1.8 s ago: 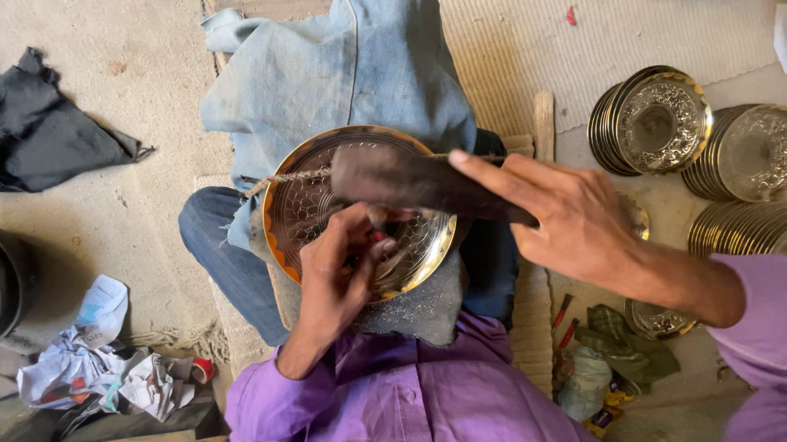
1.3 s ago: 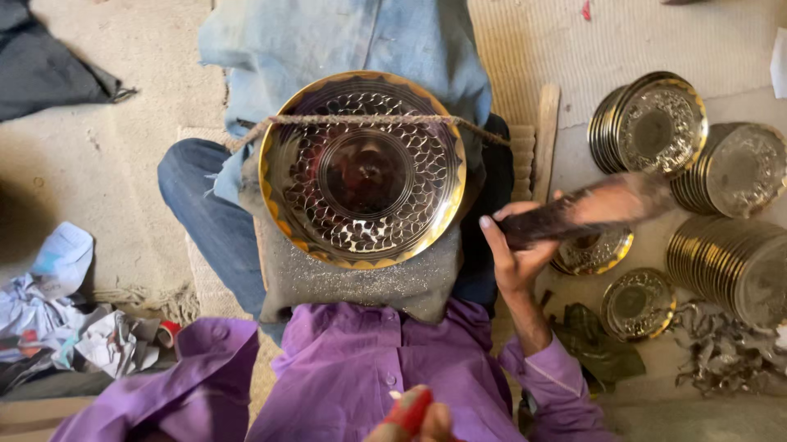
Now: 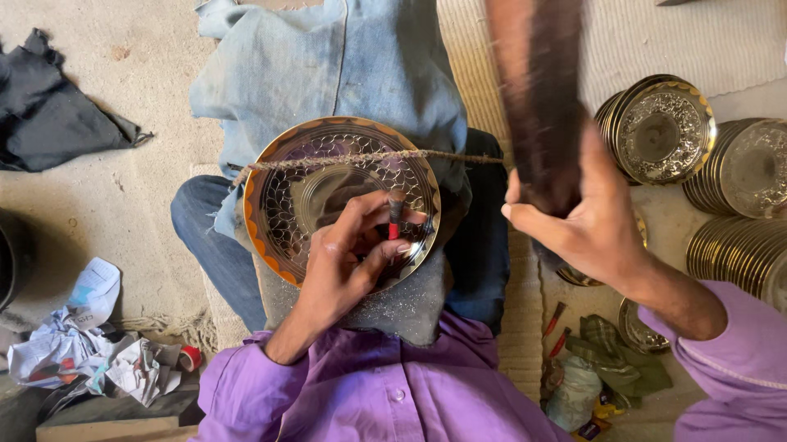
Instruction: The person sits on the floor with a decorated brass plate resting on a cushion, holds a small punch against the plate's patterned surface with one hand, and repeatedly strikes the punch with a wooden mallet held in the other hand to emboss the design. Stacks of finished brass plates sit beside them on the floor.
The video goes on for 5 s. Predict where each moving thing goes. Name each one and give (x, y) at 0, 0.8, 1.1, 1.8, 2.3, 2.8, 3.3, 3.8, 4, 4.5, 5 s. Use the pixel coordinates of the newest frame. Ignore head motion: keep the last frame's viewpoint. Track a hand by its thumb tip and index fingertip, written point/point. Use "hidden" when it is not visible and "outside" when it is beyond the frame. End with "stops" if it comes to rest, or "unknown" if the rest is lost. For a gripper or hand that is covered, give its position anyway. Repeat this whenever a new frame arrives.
dark wooden mallet: (541, 110) (462, 168) (517, 109) (519, 107) (466, 186) (531, 121) (469, 185) (534, 191) (522, 179) (458, 181) (484, 124)
right hand: (509, 209)/(539, 106) (521, 210)/(491, 134) (522, 211)/(515, 113) (518, 214)/(502, 119) (528, 213)/(501, 128) (535, 216)/(519, 126) (531, 208)/(520, 125) (481, 233)/(513, 192) (487, 233)/(530, 184) (511, 224)/(491, 147) (506, 213)/(506, 117)

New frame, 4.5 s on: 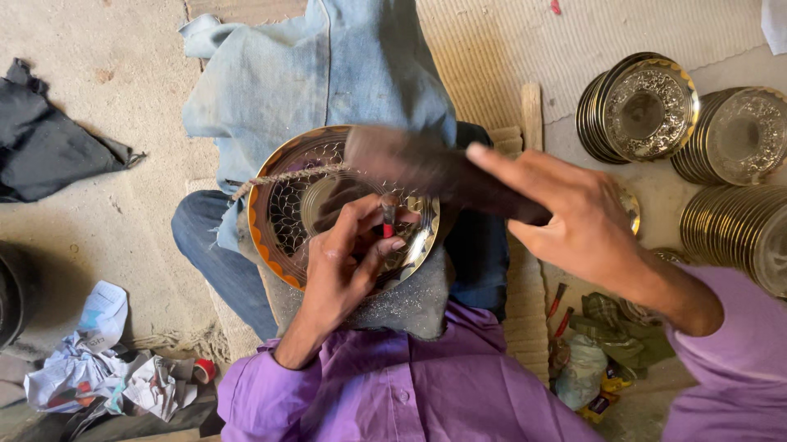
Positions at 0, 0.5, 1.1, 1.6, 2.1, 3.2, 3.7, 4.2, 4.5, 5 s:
dark wooden mallet: (453, 176) (474, 118) (446, 173) (466, 133) (504, 96) (438, 134) (407, 85) (415, 183) (412, 153) (418, 158)
small red-banded metal punch: (389, 223) (390, 222) (388, 221) (390, 221) (387, 222) (363, 217) (365, 219) (369, 225) (370, 221) (373, 221)
left hand: (396, 240)/(389, 199) (397, 238)/(392, 198) (399, 236)/(392, 196) (397, 239)/(392, 198) (395, 236)/(388, 197) (378, 230)/(357, 195) (380, 231)/(357, 198) (381, 233)/(360, 206) (382, 233)/(361, 205) (386, 232)/(366, 203)
right hand: (508, 213)/(482, 141) (502, 202)/(495, 110) (512, 201)/(484, 119) (512, 204)/(487, 113) (510, 193)/(505, 93) (478, 186)/(488, 95) (472, 165)/(423, 21) (510, 184)/(421, 152) (503, 198)/(438, 109) (503, 197)/(443, 127)

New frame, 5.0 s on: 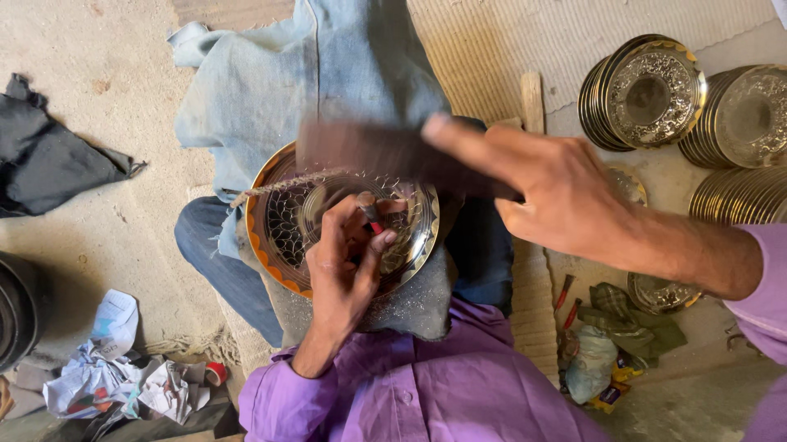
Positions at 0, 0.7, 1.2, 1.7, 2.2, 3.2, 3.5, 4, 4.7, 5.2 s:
dark wooden mallet: (416, 157) (436, 174) (425, 152) (431, 128) (427, 166) (390, 177) (376, 120) (388, 84) (384, 129) (388, 110)
small red-banded metal punch: (374, 221) (376, 223) (380, 219) (380, 219) (351, 219) (358, 225) (360, 221) (362, 220) (364, 220) (370, 218)
left hand: (388, 232)/(365, 203) (391, 229)/(372, 193) (392, 232)/(377, 197) (392, 229)/(378, 195) (371, 231)/(338, 205) (372, 230)/(345, 208) (375, 230)/(349, 203) (376, 232)/(354, 203) (379, 228)/(354, 201) (384, 229)/(358, 201)
right hand: (504, 192)/(439, 125) (515, 178)/(436, 138) (510, 179)/(459, 124) (503, 190)/(462, 97) (510, 178)/(439, 133) (488, 184)/(385, 136) (488, 172)/(390, 142) (495, 175)/(404, 103) (499, 178)/(402, 113) (499, 164)/(408, 116)

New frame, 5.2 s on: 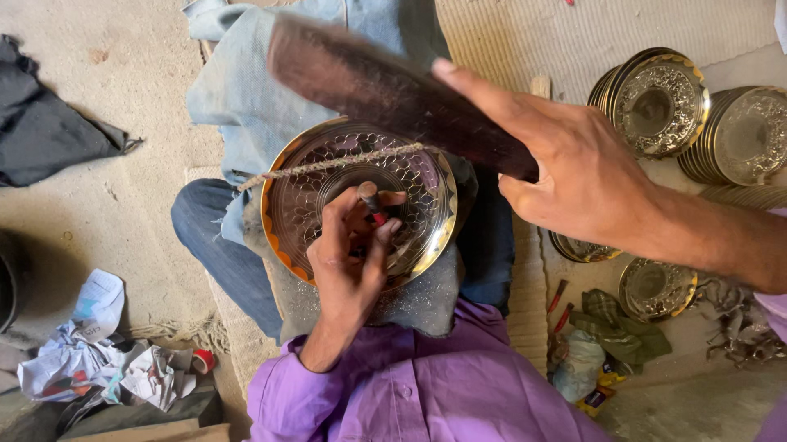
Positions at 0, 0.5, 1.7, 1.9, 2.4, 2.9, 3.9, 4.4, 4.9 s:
dark wooden mallet: (408, 102) (407, 111) (596, 171) (590, 174) (600, 167) (534, 86) (486, 105) (501, 151) (536, 164)
small red-banded metal punch: (376, 211) (375, 212) hidden hidden hidden (370, 228) (364, 202) (380, 216) (388, 217)
right hand: (514, 165)/(431, 109) (519, 166)/(436, 100) (507, 217)/(541, 190) (501, 219)/(536, 191) (505, 217)/(539, 189) (475, 184)/(503, 158) (463, 201)/(488, 177) (462, 229)/(481, 212) (490, 233)/(518, 213)

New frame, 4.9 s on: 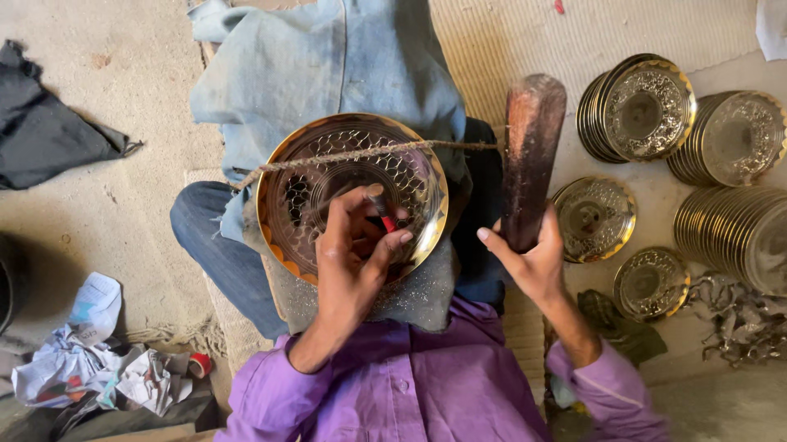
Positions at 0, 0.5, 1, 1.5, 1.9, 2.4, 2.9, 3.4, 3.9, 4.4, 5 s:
dark wooden mallet: (530, 166) (474, 127) (455, 82) (431, 171) (426, 137) (435, 173) (434, 166) (450, 137) (463, 127) (452, 176) (453, 185)
small red-banded metal punch: (385, 216) (381, 219) (386, 216) (390, 220) (390, 215) (393, 219) (394, 218) (396, 218) (397, 218) stops
left hand: (403, 234)/(377, 189) (397, 234)/(375, 194) (403, 232)/(381, 190) (404, 232)/(385, 192) (403, 231)/(383, 193) (404, 231)/(386, 188) (405, 230)/(387, 187) (406, 234)/(389, 192) (408, 233)/(396, 192) stops
right hand: (486, 234)/(513, 213) (488, 217)/(508, 146) (474, 197)/(501, 70) (502, 185)/(421, 129) (519, 192)/(445, 113) (515, 186)/(442, 128) (514, 191)/(456, 118) (520, 199)/(462, 124) (519, 197)/(478, 119) (522, 210)/(478, 129) (524, 212)/(474, 142)

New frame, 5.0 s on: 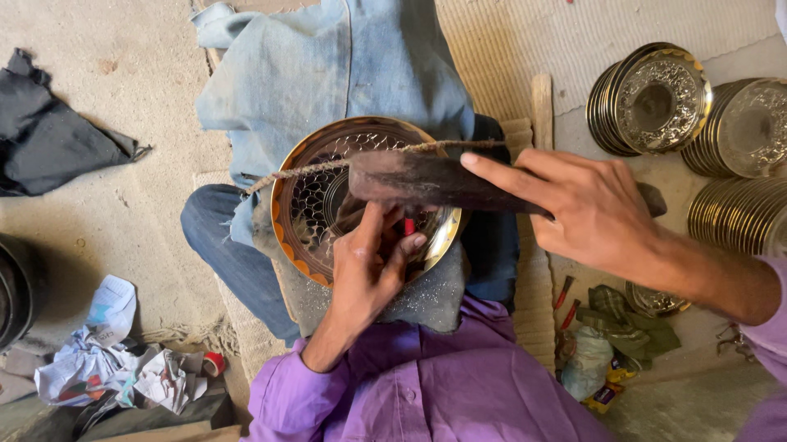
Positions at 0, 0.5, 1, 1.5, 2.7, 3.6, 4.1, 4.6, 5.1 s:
dark wooden mallet: (461, 184) (458, 169) (482, 146) (580, 94) (457, 169) (461, 180) (484, 150) (495, 143) (476, 190)
right hand: (534, 210)/(483, 140) (529, 200)/(492, 118) (503, 201)/(515, 118) (521, 190)/(569, 84) (522, 215)/(480, 134) (519, 217)/(494, 130) (521, 217)/(499, 127) (523, 221)/(509, 131) (527, 224)/(501, 145)

